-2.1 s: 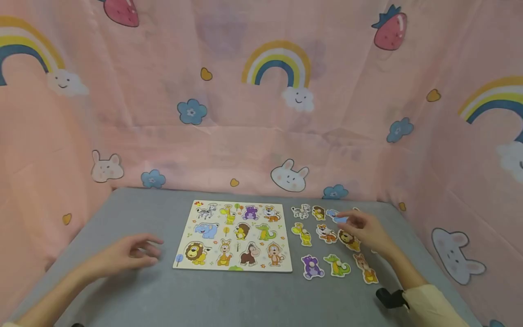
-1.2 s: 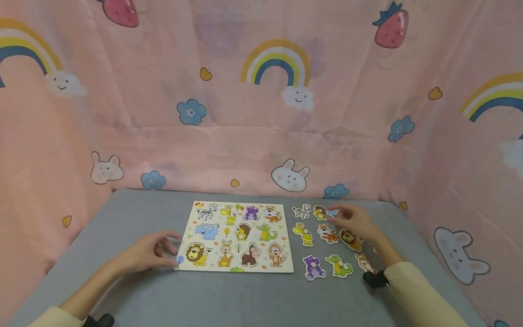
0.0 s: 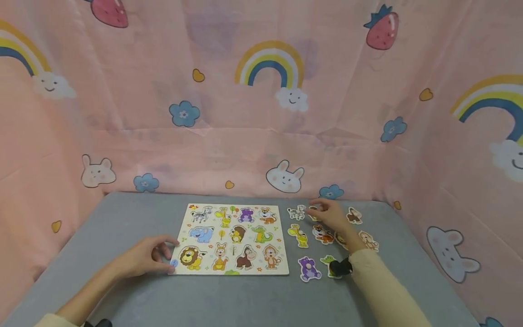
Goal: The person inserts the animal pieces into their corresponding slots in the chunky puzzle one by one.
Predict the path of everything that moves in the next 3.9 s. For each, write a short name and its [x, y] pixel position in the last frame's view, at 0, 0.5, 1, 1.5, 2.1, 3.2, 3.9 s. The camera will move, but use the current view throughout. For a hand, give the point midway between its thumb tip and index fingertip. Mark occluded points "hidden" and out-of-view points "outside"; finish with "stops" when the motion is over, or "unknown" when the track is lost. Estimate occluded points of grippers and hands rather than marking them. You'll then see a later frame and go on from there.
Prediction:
zebra puzzle piece: [297, 213] [297, 213] [297, 213] [296, 213] [295, 212] [292, 212] [280, 212]
right hand: [314, 207] [311, 208] [308, 208] [304, 210] [305, 210] [301, 210] [289, 210]

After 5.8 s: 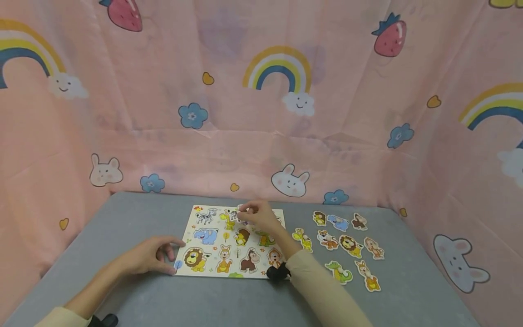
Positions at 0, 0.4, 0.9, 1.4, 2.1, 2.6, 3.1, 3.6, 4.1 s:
zebra puzzle piece: [237, 215] [225, 217] [216, 218] [208, 217] stops
right hand: [246, 213] [235, 214] [227, 215] [220, 215] [214, 215] stops

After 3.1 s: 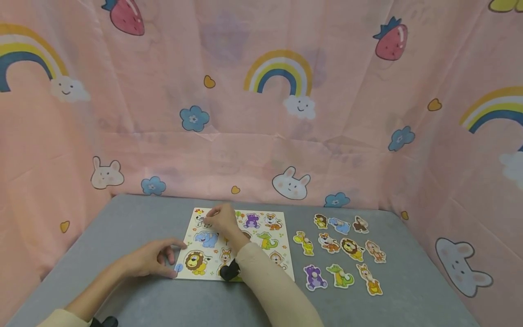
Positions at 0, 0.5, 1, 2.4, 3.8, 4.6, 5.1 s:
right hand: [214, 218] [215, 218] [214, 218] [214, 216] [258, 210] [293, 213] [308, 227]

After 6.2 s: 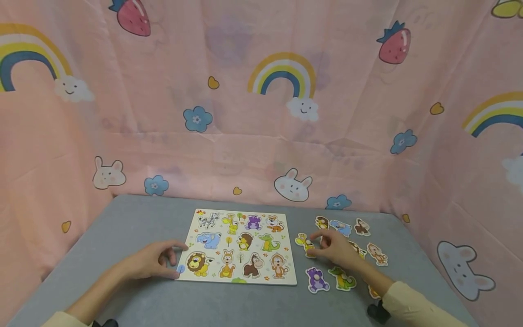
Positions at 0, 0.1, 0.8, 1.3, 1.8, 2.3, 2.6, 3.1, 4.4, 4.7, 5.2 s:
yellow giraffe puzzle piece: [306, 244] [306, 244] [306, 244] [306, 242] [306, 237] [300, 231] [290, 229] [275, 227] [244, 226] [242, 222] [238, 220]
right hand: [314, 245] [314, 245] [313, 242] [313, 240] [313, 235] [308, 229] [299, 227] [283, 226] [253, 223] [251, 219] [247, 217]

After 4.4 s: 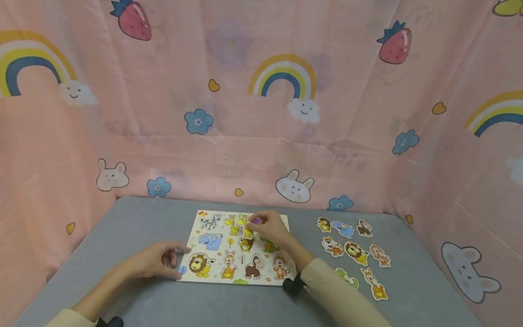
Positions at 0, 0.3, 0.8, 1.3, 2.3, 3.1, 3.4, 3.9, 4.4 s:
yellow giraffe puzzle piece: [245, 227] [243, 223] [239, 221] [233, 222] stops
right hand: [255, 224] [252, 220] [249, 218] [243, 219] stops

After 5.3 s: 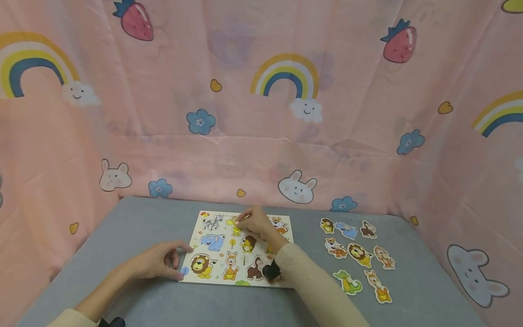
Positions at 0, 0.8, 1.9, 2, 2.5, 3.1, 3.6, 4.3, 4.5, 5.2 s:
right hand: [244, 223] [243, 222] [274, 203] [279, 203] [300, 212] [317, 242] [327, 256] [331, 274] [329, 277] [325, 281]

